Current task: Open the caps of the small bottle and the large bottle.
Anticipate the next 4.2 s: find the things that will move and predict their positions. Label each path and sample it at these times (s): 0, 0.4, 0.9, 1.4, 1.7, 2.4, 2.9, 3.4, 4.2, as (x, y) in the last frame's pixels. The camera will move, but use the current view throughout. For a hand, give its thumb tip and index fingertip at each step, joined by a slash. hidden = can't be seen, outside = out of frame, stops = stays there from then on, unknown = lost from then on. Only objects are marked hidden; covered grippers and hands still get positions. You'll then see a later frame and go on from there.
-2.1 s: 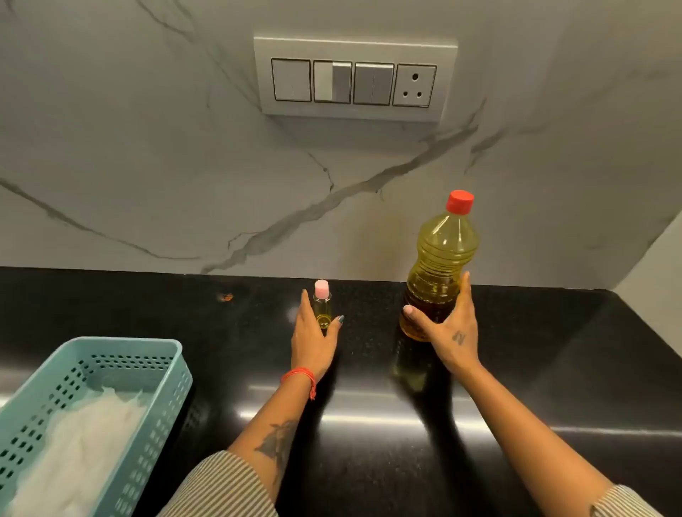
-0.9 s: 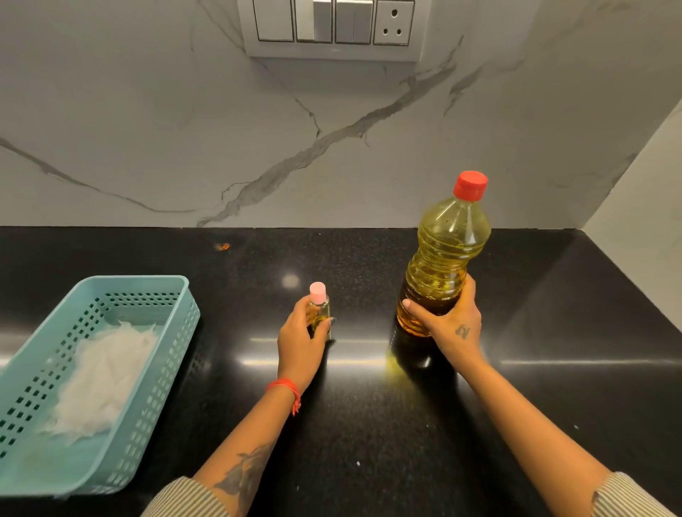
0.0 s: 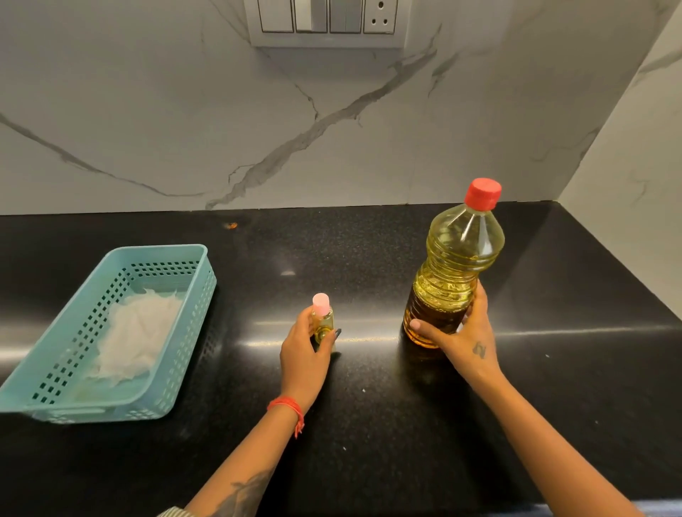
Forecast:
right hand: (414, 323)/(464, 275) (354, 332)/(367, 300) (316, 303)/(324, 304) (301, 309)/(307, 268) (322, 321)/(297, 297) (316, 322)/(304, 266) (317, 312)/(305, 281) (318, 309)/(309, 288) (309, 311)/(319, 271)

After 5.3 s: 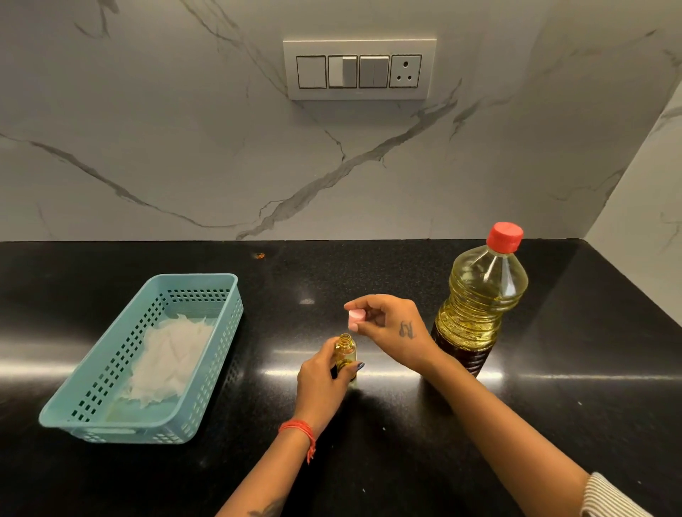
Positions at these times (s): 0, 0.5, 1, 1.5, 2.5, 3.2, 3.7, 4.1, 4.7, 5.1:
red bottle cap: (506, 233) (506, 233) (506, 233) (506, 233) (512, 230) (515, 230) stops
small pink cap: (356, 319) (386, 358) stops
left hand: (361, 362)/(351, 344) (363, 364)/(350, 343) (366, 357)/(330, 319) (457, 284)/(427, 242) (526, 283)/(494, 238) stops
right hand: (348, 325)/(344, 304) (384, 360)/(375, 344) (387, 355)/(376, 326) (481, 201)/(495, 169) (489, 234)/(489, 232) (499, 260)/(474, 190) (497, 255)/(476, 187) (496, 237)/(484, 218) (503, 248)/(493, 168) (496, 245)/(479, 200)

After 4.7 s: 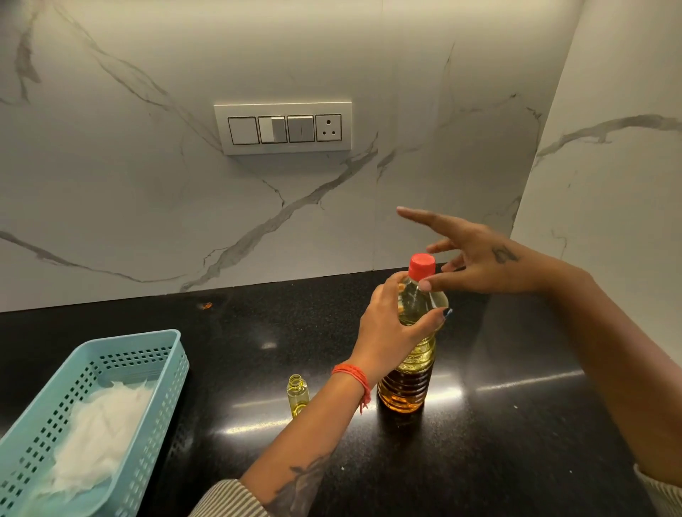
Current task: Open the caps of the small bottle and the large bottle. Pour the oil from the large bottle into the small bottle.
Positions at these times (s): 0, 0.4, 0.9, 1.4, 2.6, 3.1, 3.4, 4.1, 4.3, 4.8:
large plastic oil bottle: (412, 336) (412, 336) (413, 336) (412, 336) (410, 335) (412, 333) (400, 325) (389, 275) (392, 269) (394, 255)
small clear bottle: (298, 395) (298, 395) (298, 395) (298, 395) (298, 395) (297, 398) (289, 380) (277, 329) (277, 326) (278, 322)
red bottle cap: (423, 262) (422, 262) (425, 255) (473, 297) (445, 389) stops
left hand: (443, 308)/(416, 270) (443, 309)/(416, 271) (443, 308)/(416, 269) (447, 312)/(407, 267) (346, 343)/(309, 297) (315, 409)/(303, 392) (305, 390)/(297, 366) (299, 336)/(287, 302) (301, 334)/(290, 301) (301, 330)/(292, 299)
right hand: (417, 277)/(399, 211) (412, 275)/(393, 238) (412, 262)/(402, 245) (461, 306)/(456, 283) (398, 364)/(422, 292) (377, 347)/(415, 297) (370, 339)/(397, 285) (368, 307)/(354, 244) (371, 301)/(354, 238) (368, 293)/(354, 228)

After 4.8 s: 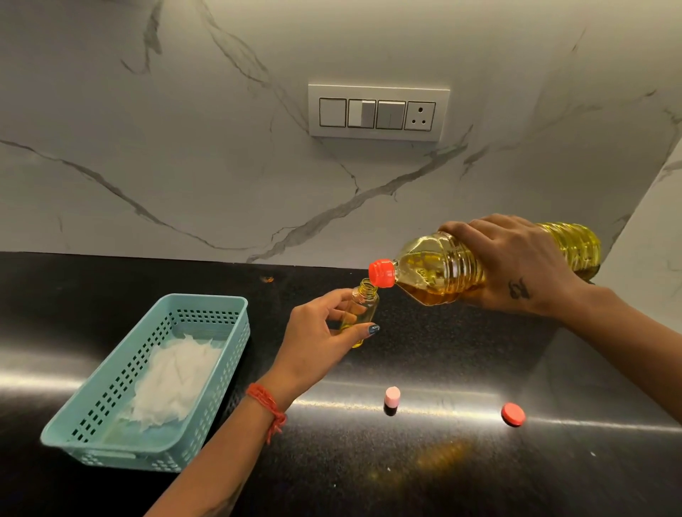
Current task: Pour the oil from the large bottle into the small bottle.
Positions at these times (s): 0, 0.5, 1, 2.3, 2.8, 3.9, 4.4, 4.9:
large plastic oil bottle: (485, 261) (482, 255) (484, 253) (486, 248) (486, 248) (489, 256) (465, 294) (469, 338)
small clear bottle: (361, 312) (357, 310) (358, 310) (360, 310) (359, 310) (363, 312) (369, 312) (359, 377)
left hand: (375, 324)/(367, 290) (371, 323)/(364, 290) (371, 321)/(362, 289) (373, 319)/(363, 286) (372, 319)/(363, 286) (376, 322)/(367, 289) (382, 325)/(373, 293) (367, 400)/(365, 367)
right hand: (448, 297)/(445, 226) (447, 289)/(439, 220) (448, 288)/(439, 217) (449, 281)/(439, 213) (449, 281)/(439, 212) (451, 287)/(442, 217) (439, 314)/(448, 244) (438, 350)/(474, 302)

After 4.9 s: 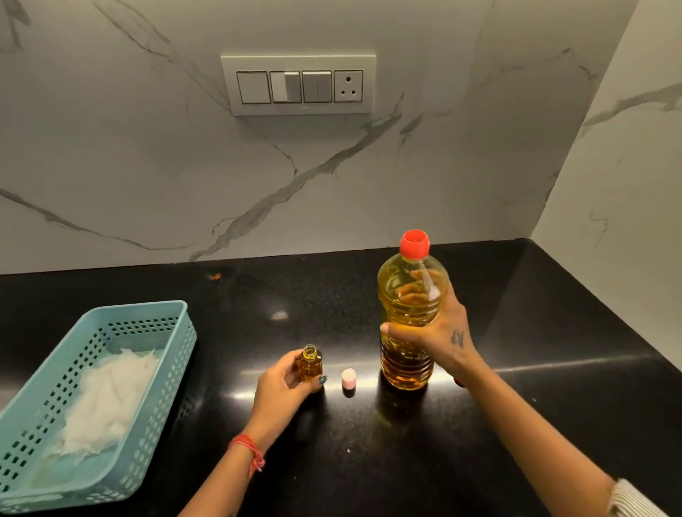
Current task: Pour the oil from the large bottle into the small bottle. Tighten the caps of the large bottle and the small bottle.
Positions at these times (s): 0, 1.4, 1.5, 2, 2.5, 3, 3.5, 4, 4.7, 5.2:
large plastic oil bottle: (410, 312) (416, 318) (416, 318) (417, 320) (417, 320) (418, 322) (418, 318) (417, 318) (401, 277) (398, 267)
red bottle cap: (459, 382) (478, 292) (478, 243) (431, 240) (432, 241) (432, 239) (422, 235) (430, 242) (410, 209) (407, 200)
left hand: (322, 387)/(317, 354) (438, 330)/(413, 293) (439, 330)/(412, 292) (438, 329)/(412, 290) (440, 330)/(415, 292) (440, 331)/(414, 293) (439, 328)/(412, 291) (407, 336)/(385, 310) (383, 295)/(380, 290) (357, 287)/(349, 271)
right hand: (382, 328)/(412, 275) (471, 301)/(467, 282) (478, 254)/(467, 232) (427, 248)/(409, 234) (426, 231)/(416, 200) (412, 242)/(432, 234) (411, 227)/(423, 231) (456, 328)/(451, 318) (420, 306)/(417, 296) (426, 308)/(427, 301)

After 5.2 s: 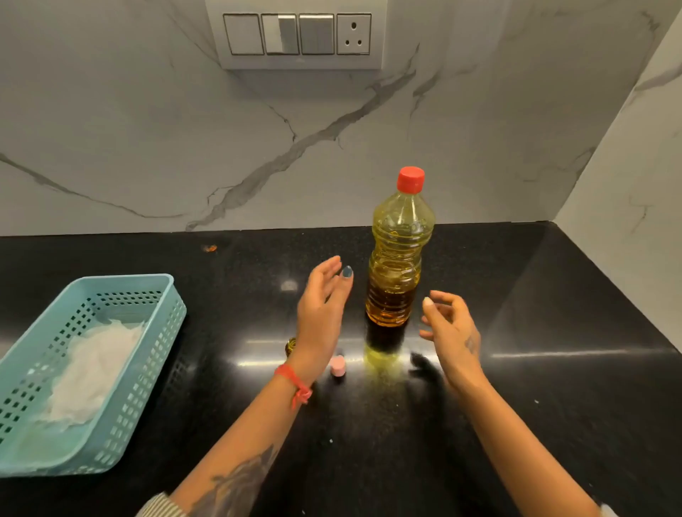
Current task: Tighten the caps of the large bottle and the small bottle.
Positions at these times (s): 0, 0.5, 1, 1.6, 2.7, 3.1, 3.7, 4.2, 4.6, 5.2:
small pink cap: (338, 366) (331, 369) (316, 336) (285, 341) stops
left hand: (349, 273)/(342, 254) (312, 370)/(297, 327) (309, 367)/(303, 338) stops
right hand: (426, 299)/(429, 290) (326, 369)/(320, 349) (317, 338)/(316, 318) (293, 338)/(281, 324) (288, 341)/(279, 332) (298, 366)/(279, 312) (309, 349)/(275, 317) (302, 357)/(294, 329) (279, 356)/(307, 339) (279, 346)/(286, 319)

